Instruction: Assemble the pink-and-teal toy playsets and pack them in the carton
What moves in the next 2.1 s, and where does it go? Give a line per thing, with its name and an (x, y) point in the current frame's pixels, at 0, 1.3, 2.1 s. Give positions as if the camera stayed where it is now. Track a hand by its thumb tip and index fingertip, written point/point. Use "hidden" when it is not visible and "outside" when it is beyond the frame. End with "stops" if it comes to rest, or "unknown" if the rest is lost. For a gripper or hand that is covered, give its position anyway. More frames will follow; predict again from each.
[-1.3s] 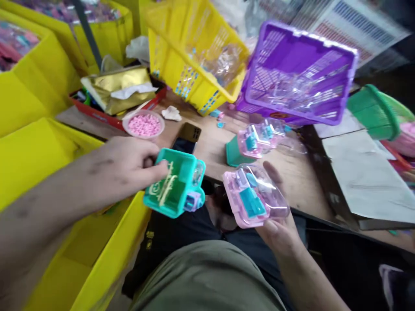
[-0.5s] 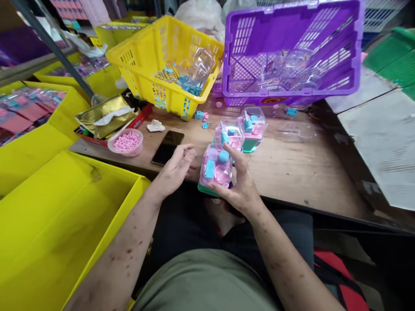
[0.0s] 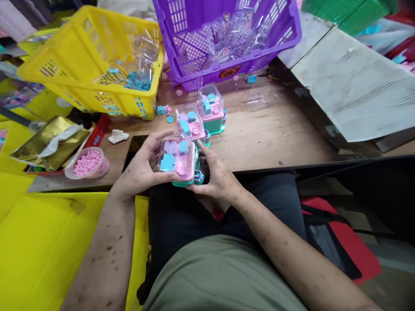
left hand: (182, 180)/(175, 132) (185, 170)/(176, 133) (182, 159)/(180, 152)

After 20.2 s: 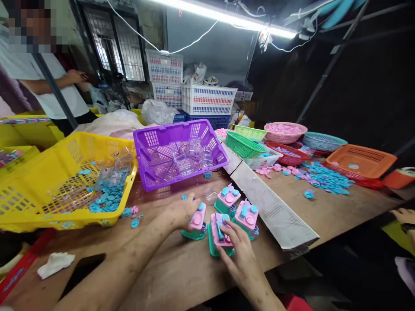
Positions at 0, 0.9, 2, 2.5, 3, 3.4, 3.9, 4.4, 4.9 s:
pink-and-teal toy playset: (195, 220) hidden (161, 270) (149, 278) (149, 276) (147, 277) (149, 274) (152, 275) (128, 268)
pink-and-teal toy playset: (221, 235) hidden (188, 275) stops
clear plastic cover: hidden (178, 156) (141, 273) (141, 269) (140, 272) (136, 274) (138, 270) (143, 271) (130, 255)
left hand: (189, 231)/(200, 208) (144, 234)/(127, 211) (176, 290)/(156, 241) (179, 287)/(152, 240) (180, 285)/(150, 242) (181, 285)/(151, 245) (181, 284)/(153, 245) (183, 284)/(153, 244) (140, 283)/(111, 246)
right hand: (221, 243)/(219, 228) (169, 158)/(174, 155) (142, 281)/(122, 272) (127, 293)/(121, 252) (134, 272)/(128, 255) (131, 276)/(119, 264) (130, 276)/(127, 258) (137, 271)/(136, 253) (165, 246)/(170, 214)

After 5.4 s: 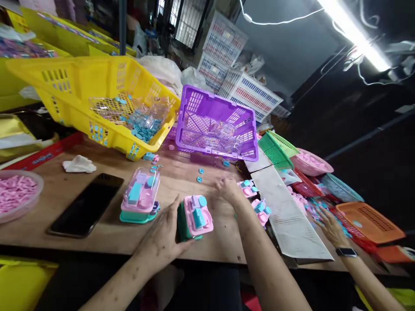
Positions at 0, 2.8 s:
clear plastic cover: (222, 188) (242, 246)
left hand: (188, 237)/(182, 197) (193, 247)/(184, 201)
right hand: (213, 177)/(217, 183) (252, 251)/(248, 214)

